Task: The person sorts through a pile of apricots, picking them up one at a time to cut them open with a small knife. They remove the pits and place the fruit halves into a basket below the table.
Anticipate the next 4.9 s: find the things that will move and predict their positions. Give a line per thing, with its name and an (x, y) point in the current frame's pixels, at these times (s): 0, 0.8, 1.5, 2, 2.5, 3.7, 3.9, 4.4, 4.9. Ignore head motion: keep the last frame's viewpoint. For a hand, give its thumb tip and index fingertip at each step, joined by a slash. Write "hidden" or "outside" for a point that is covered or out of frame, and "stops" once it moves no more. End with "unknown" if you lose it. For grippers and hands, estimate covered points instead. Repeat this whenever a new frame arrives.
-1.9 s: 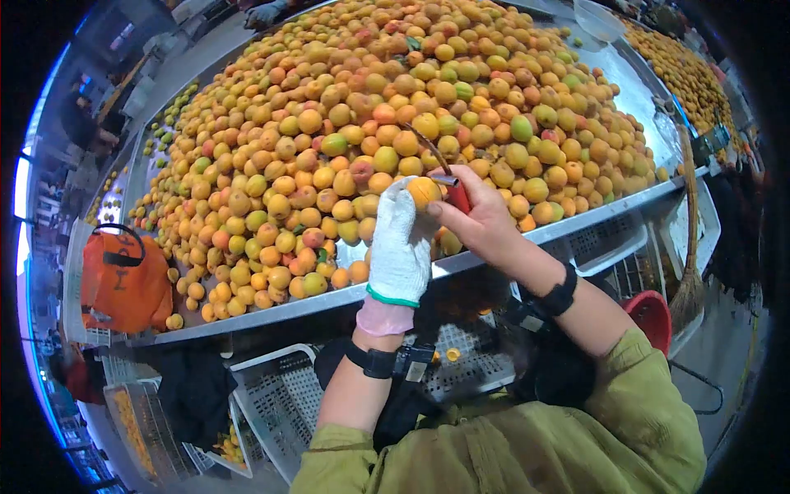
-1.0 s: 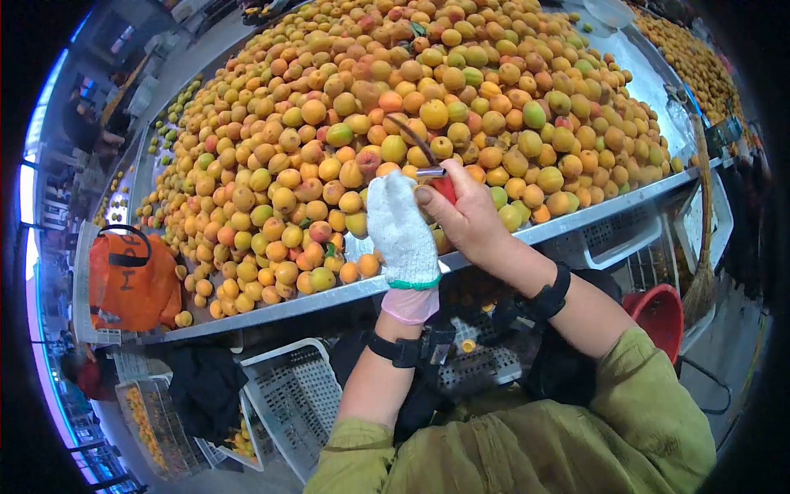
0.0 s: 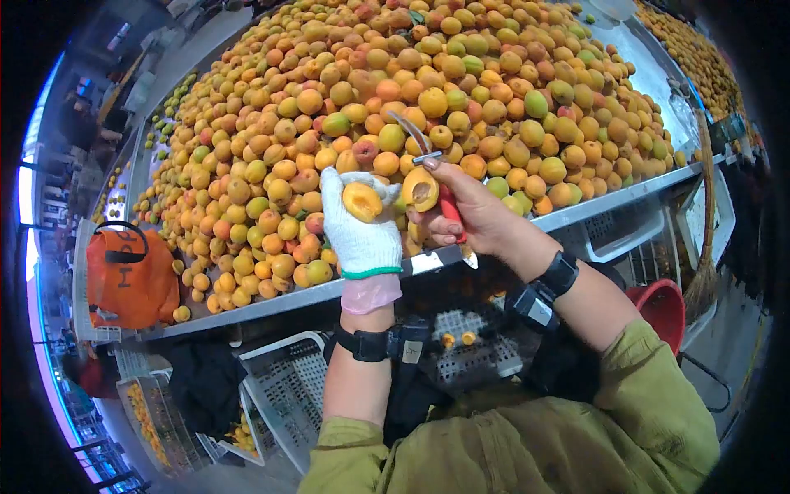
red-handled curved knife: (434, 170) (465, 151) (518, 96) (505, 111) (506, 105) (464, 125) (428, 163) (439, 151) (434, 183)
apricot: (420, 191) (434, 186) (457, 216) (452, 215) (449, 207) (453, 226) (441, 220) (411, 205) (414, 212)
left hand: (325, 178)/(352, 180) (414, 192)/(435, 167) (418, 180)/(459, 186) (425, 195)/(437, 183) (443, 207)/(424, 185) (430, 194)/(446, 184) (432, 191)/(456, 184) (361, 175)/(418, 172) (376, 183)/(415, 182)
right hand: (426, 159)/(413, 189) (445, 161)/(437, 165) (501, 84)/(480, 123) (478, 103)/(466, 131) (476, 100)/(464, 116) (441, 125)/(431, 146) (408, 165)/(404, 166) (419, 175)/(426, 153) (428, 221)/(428, 192)

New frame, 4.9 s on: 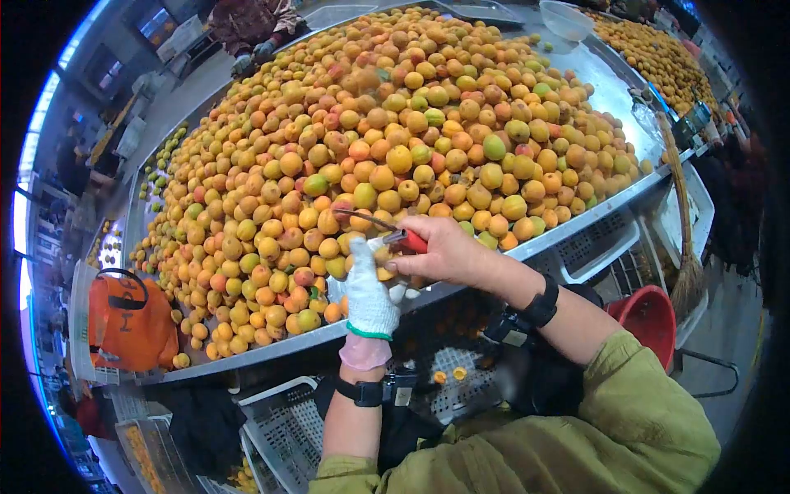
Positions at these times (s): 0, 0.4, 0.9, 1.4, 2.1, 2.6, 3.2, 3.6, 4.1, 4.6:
red-handled curved knife: (399, 236) (400, 255) (398, 255) (420, 247) (458, 177) (515, 136) (645, 144) (634, 133) (535, 191) (454, 204)
apricot: (385, 262) (390, 272) (396, 266) (418, 270) (357, 252) hidden hidden hidden hidden hidden
left hand: (350, 240)/(385, 235) (353, 235)/(402, 244) (370, 237)/(405, 237) (397, 242)/(424, 245) (326, 231)/(369, 238) (470, 330)/(466, 323) (579, 252)/(571, 240) (526, 222)/(523, 212) (442, 240)/(436, 219) (440, 234)/(423, 203)
right hand: (396, 269)/(395, 243) (404, 280)/(399, 253) (406, 269)/(403, 247) (420, 260)/(420, 243) (449, 193)/(461, 187) (501, 148)/(504, 143) (640, 130)/(635, 135) (623, 126)/(617, 130) (535, 200)/(543, 183) (434, 225)/(428, 203)

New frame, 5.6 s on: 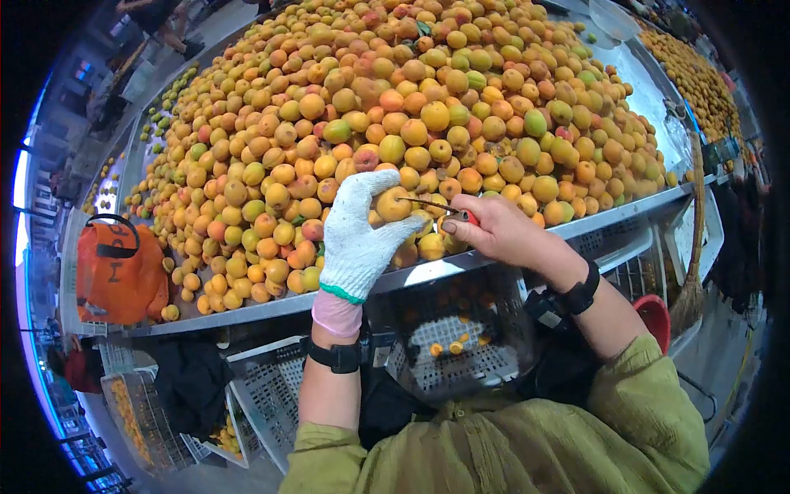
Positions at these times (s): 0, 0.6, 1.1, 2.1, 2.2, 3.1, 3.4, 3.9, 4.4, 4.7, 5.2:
red-handled curved knife: (454, 212) (461, 207) (470, 205) (456, 207) (454, 207) (460, 179) (443, 181) (494, 187) (569, 125) (557, 131) (448, 202)
apricot: (394, 205) (430, 191) (437, 193) (437, 184) (433, 185) (422, 197) (418, 201) (371, 190) (476, 214) (467, 220) (435, 210)
left hand: (417, 221)/(392, 180) (437, 198)/(432, 164) (437, 194)/(430, 168) (425, 188)/(435, 176) (418, 187)/(433, 174) (437, 171)/(430, 180) (406, 168)/(393, 151) (335, 173)/(378, 168) (467, 182)/(490, 163) (441, 173)/(477, 171) (398, 158)/(448, 159)
right hand: (447, 228)/(466, 222) (447, 221)/(465, 219) (463, 221)/(475, 219) (447, 223)/(462, 219) (444, 226)/(462, 221) (448, 172)/(431, 196) (432, 177)/(421, 198) (473, 190)/(461, 202) (565, 109)/(535, 135) (549, 116)/(512, 140) (448, 227)/(441, 190)

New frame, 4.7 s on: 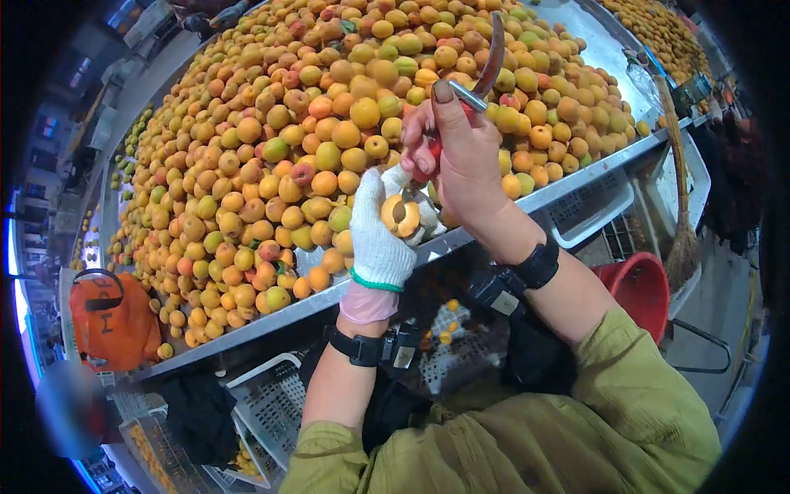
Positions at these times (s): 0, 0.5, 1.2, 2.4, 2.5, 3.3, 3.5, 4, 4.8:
red-handled curved knife: (468, 99) (376, 202) (362, 195) (371, 185) (372, 184) (394, 194) (399, 200) (462, 122) (292, 187)
apricot: (400, 216) (367, 211) (363, 205) (345, 206) (344, 206) (376, 225) (386, 231) (417, 249) hidden
left hand: (362, 173)/(402, 162) (318, 168)/(373, 156) (335, 178)/(360, 168) (343, 198)/(359, 188) (318, 191)/(343, 183) (366, 184)/(400, 182) (369, 186)/(401, 182) (415, 218)/(430, 227) (340, 200)/(348, 189)
right hand: (451, 83)/(420, 122) (381, 227)/(366, 191) (367, 219)/(363, 187) (355, 216)/(354, 211) (353, 196)/(356, 189) (397, 218)/(385, 196) (403, 221)/(403, 206) (441, 121)/(439, 130) (469, 89)/(486, 65)

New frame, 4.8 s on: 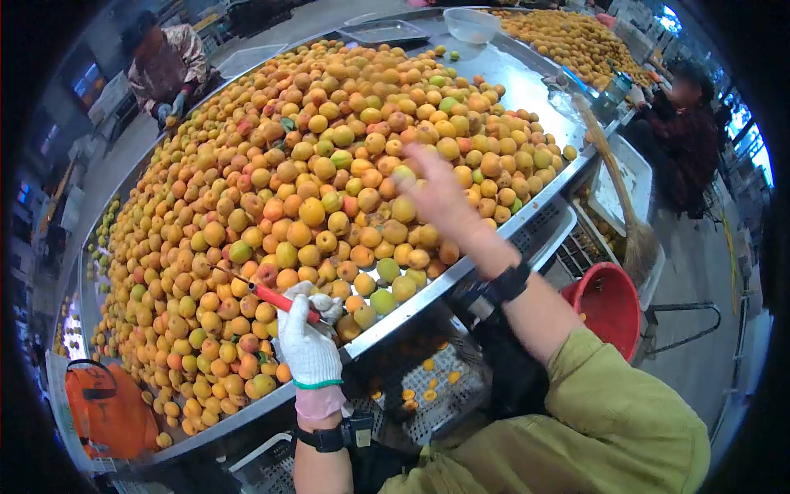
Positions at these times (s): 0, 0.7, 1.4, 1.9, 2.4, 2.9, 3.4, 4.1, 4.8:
red-handled curved knife: (262, 291) (241, 296) (293, 278) (314, 275) (319, 273) (318, 278) (328, 278) (343, 279) (495, 131)
left hand: (302, 298)/(307, 287) (275, 297)/(281, 286) (333, 294)/(332, 282) (347, 288)/(344, 279) (351, 288)/(347, 277) (348, 294)/(352, 288) (362, 282)/(354, 271) (327, 310)/(333, 291) (360, 308)/(363, 295)
right hand: (391, 183)/(405, 154) (404, 184)/(410, 159) (451, 208)/(449, 172) (520, 209)/(511, 164) (705, 241)/(683, 178) unknown

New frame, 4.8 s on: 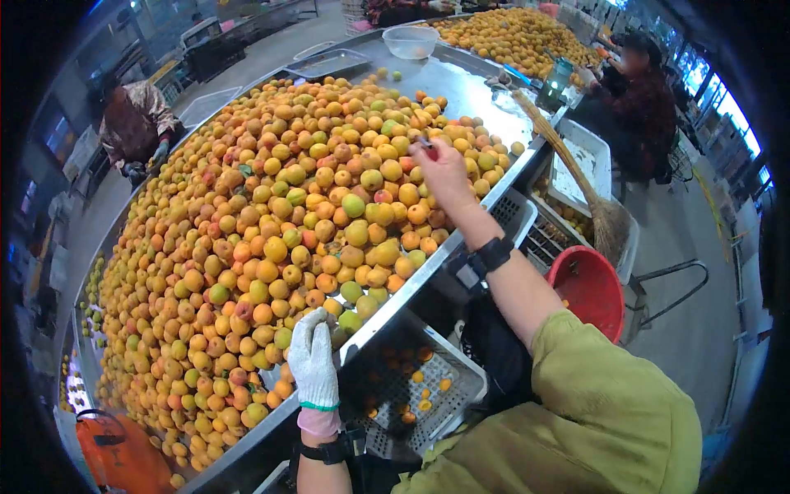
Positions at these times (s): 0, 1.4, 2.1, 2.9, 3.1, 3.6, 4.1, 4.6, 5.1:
red-handled curved knife: (426, 146) (309, 294) (316, 296) (315, 304) (309, 312) (309, 314) (302, 303) (314, 302) (305, 307)
apricot: hidden (249, 314) (264, 313) (285, 309) (280, 311) (270, 312) (278, 299) stops
left hand: (321, 327)/(324, 316) (239, 325)/(242, 296) (270, 321)/(257, 296) (282, 314)/(286, 292) (268, 316)/(281, 295) (256, 316)/(267, 294) (276, 313)/(276, 291) (272, 307)/(277, 289) (275, 307)/(283, 295)
right hand: (411, 151)/(421, 149) (304, 308)/(316, 300) (312, 309)/(322, 297) (315, 314)/(324, 310) (306, 324)/(316, 315) (308, 326)/(317, 318) (310, 316)/(316, 314) (315, 315)/(325, 303) (304, 320)/(316, 307)

